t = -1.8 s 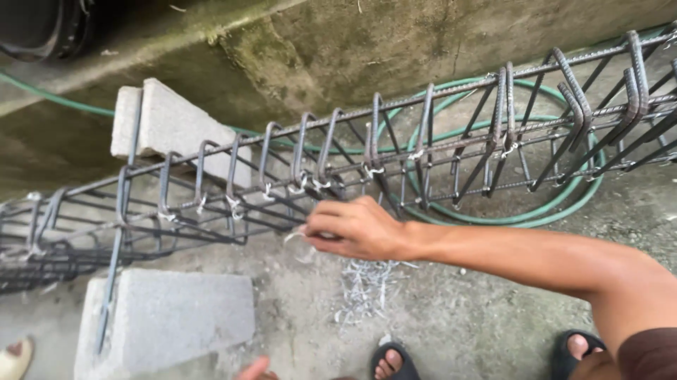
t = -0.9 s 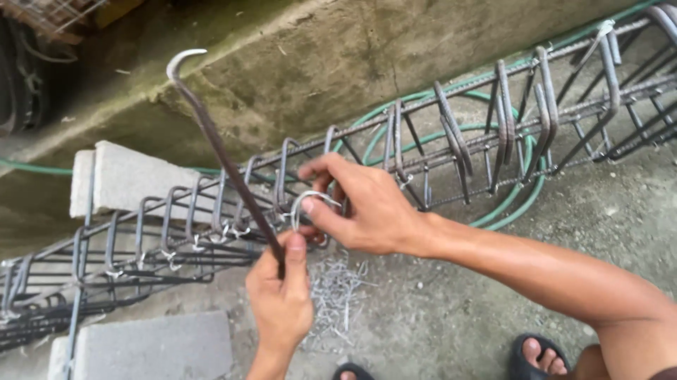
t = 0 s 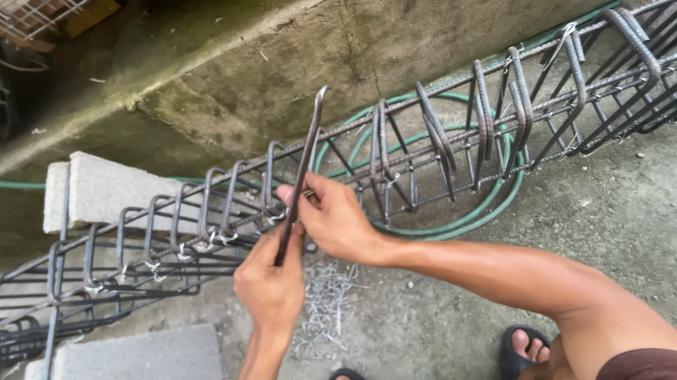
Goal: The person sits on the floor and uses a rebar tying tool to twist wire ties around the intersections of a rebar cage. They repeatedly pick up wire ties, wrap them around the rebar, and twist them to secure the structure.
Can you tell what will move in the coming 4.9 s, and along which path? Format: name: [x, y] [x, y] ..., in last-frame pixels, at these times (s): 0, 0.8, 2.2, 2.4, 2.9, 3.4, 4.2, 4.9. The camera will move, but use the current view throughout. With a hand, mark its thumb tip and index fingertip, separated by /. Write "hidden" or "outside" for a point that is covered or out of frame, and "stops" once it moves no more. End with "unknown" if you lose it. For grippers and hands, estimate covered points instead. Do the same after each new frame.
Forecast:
steel rebar tying hook with loop handle: [301, 177] [357, 200] [320, 195] [316, 197] [312, 199] [297, 202] [333, 206] [342, 181]
silver wire tie: hidden [327, 224] [295, 210] [294, 212] [286, 215] [277, 218] [339, 217] [362, 217]
left hand: [296, 235]/[291, 223] [326, 255]/[332, 237] [293, 262]/[294, 244] [292, 261]/[294, 246] [286, 265]/[288, 248] [281, 261]/[280, 250] [337, 232]/[348, 245] [354, 199]/[369, 206]
right hand: [286, 198]/[292, 209] [323, 208]/[354, 208] [381, 143]/[385, 126] [367, 149]/[391, 132] [383, 148]/[411, 134] [367, 149]/[390, 141] [366, 160]/[374, 153] [367, 163]/[377, 159]

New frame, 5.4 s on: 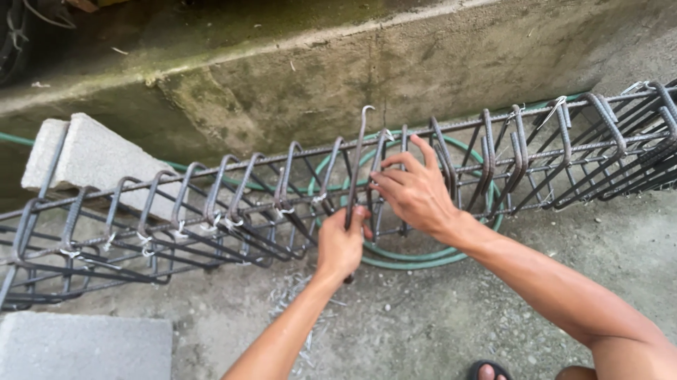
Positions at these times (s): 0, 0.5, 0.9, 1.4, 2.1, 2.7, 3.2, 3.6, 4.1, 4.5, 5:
steel rebar tying hook with loop handle: [352, 192] [350, 198] [347, 201] [352, 211] [320, 256] [326, 258] [330, 264] [331, 271] [347, 278] stops
silver wire tie: [360, 219] [359, 206] [367, 202] [361, 222] [366, 223] [367, 209] [372, 213] [370, 201] [370, 197] [369, 211] [374, 208]
left hand: [359, 212]/[370, 224] [357, 217]/[370, 231] [356, 221]/[368, 228] [335, 243]/[332, 228] [285, 299]/[294, 275] [290, 297]/[296, 271] [295, 327]/[307, 282] [323, 351]/[302, 299] [347, 363]/[321, 317] unknown
right hand: [373, 184]/[372, 177] [368, 198]/[371, 194] [389, 185]/[358, 223] [375, 191]/[354, 209] [372, 189]/[346, 208] [367, 221]/[353, 223] [375, 219]/[355, 218] [368, 201]/[357, 212] [367, 201]/[352, 214] [367, 198]/[352, 223] [385, 216]/[372, 221]

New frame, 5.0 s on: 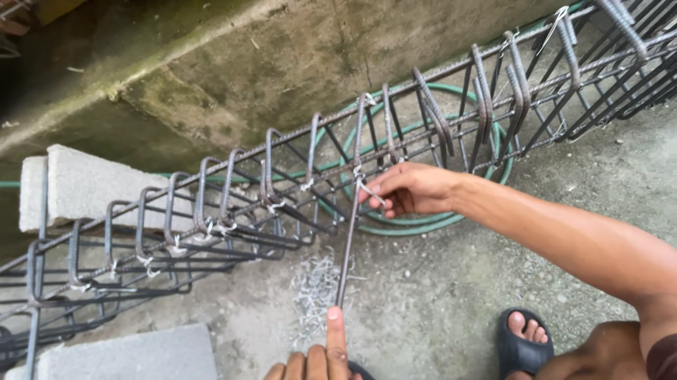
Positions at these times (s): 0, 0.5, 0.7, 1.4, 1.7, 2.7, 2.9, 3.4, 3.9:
steel rebar tying hook with loop handle: [346, 264] [347, 270] [333, 269] [310, 272] [329, 276] [335, 272] [335, 281] [354, 290] [362, 287]
left hand: [344, 347]/[329, 313] [347, 356]/[324, 325] [341, 364]/[305, 318] [287, 344]/[291, 279] [310, 353]/[303, 287] [338, 366]/[322, 321] [346, 369]/[323, 320] [344, 371]/[360, 335] [375, 369]/[387, 361]
right hand: [375, 192]/[363, 199] [367, 203]/[348, 204] [368, 207]/[358, 210] [365, 203]/[350, 205] [371, 210]/[357, 215] [366, 198]/[354, 200] [364, 200]/[352, 204] [366, 203]/[342, 203] [365, 205]/[352, 204]

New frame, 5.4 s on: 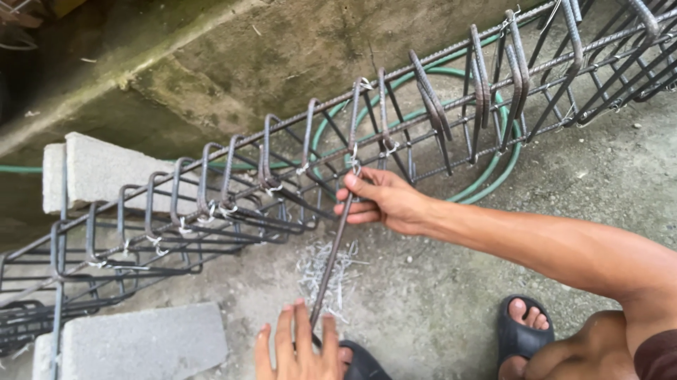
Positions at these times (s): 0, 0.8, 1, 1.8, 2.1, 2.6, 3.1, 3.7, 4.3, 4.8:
steel rebar tying hook with loop handle: [328, 269] [328, 266] [327, 266] [313, 273] [317, 274] [332, 276] [321, 276] [324, 268] [323, 266] [324, 261]
left hand: [347, 342]/[327, 324] [348, 350]/[342, 358] [331, 355]/[326, 364] [268, 343]/[275, 334] [268, 334]/[276, 318] [373, 347]/[336, 341] [340, 348]/[316, 334] [274, 345]/[303, 345] [350, 345]/[324, 314] [346, 339]/[324, 342]
right hand: [351, 182]/[347, 186] [354, 177]/[330, 182] [353, 181]/[329, 183] [351, 179]/[334, 184] [348, 183]/[338, 189] [348, 185]/[341, 192] [352, 186]/[342, 193] [360, 172]/[347, 181] [348, 174]/[338, 184] [353, 185]/[332, 187]

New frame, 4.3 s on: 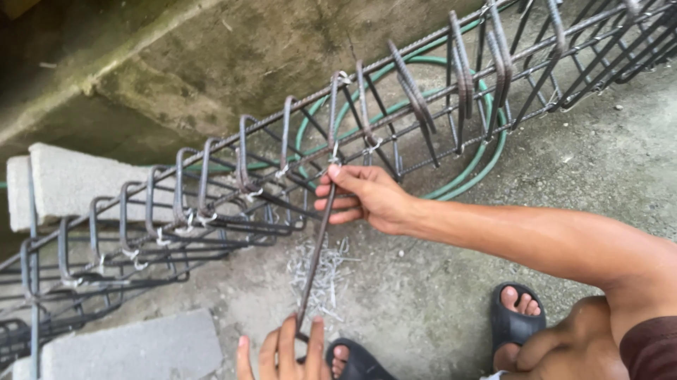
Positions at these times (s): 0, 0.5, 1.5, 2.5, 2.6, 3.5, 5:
steel rebar tying hook with loop handle: [313, 266] [313, 261] [301, 265] [275, 256] [273, 256] [273, 255] [291, 267]
left hand: [343, 345]/[315, 315] [339, 340]/[316, 344] [299, 371]/[294, 351] [188, 311]/[230, 320] [187, 303]/[228, 312] [202, 288]/[230, 303] [267, 312]/[285, 282]
right hand: [335, 171]/[325, 182] [341, 182]/[320, 184] [335, 184]/[323, 193] [328, 170]/[350, 139] [330, 171]/[349, 140] [340, 172]/[345, 142] [296, 264]/[292, 238]

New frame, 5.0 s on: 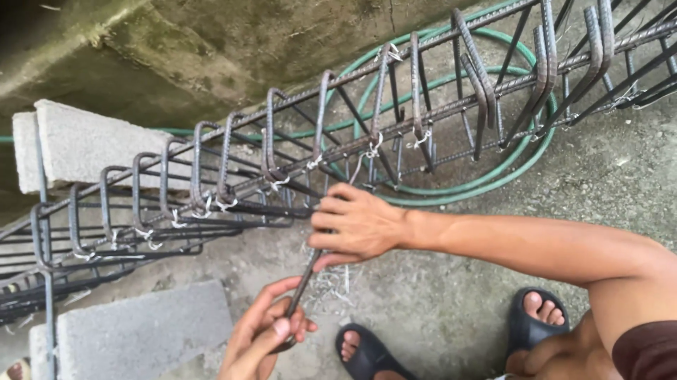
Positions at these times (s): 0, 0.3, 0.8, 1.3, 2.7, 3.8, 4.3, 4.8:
steel rebar tying hook with loop handle: [310, 269] [311, 266] [321, 275] [317, 271] [311, 275] [339, 283] [345, 315] [361, 312]
left hand: [284, 320]/[301, 282] [288, 307]/[299, 292] [304, 335]/[317, 308] [299, 319]/[308, 294] [307, 296]/[294, 306] [345, 307]/[332, 326] [338, 344]/[313, 349] [344, 329]/[324, 324]
right hand: [316, 267]/[312, 239] [317, 265]/[323, 240] [334, 275]/[314, 247] [310, 252]/[326, 235] [300, 248]/[320, 240] [310, 234]/[324, 236] [375, 266]/[384, 251] [399, 313]/[390, 299]

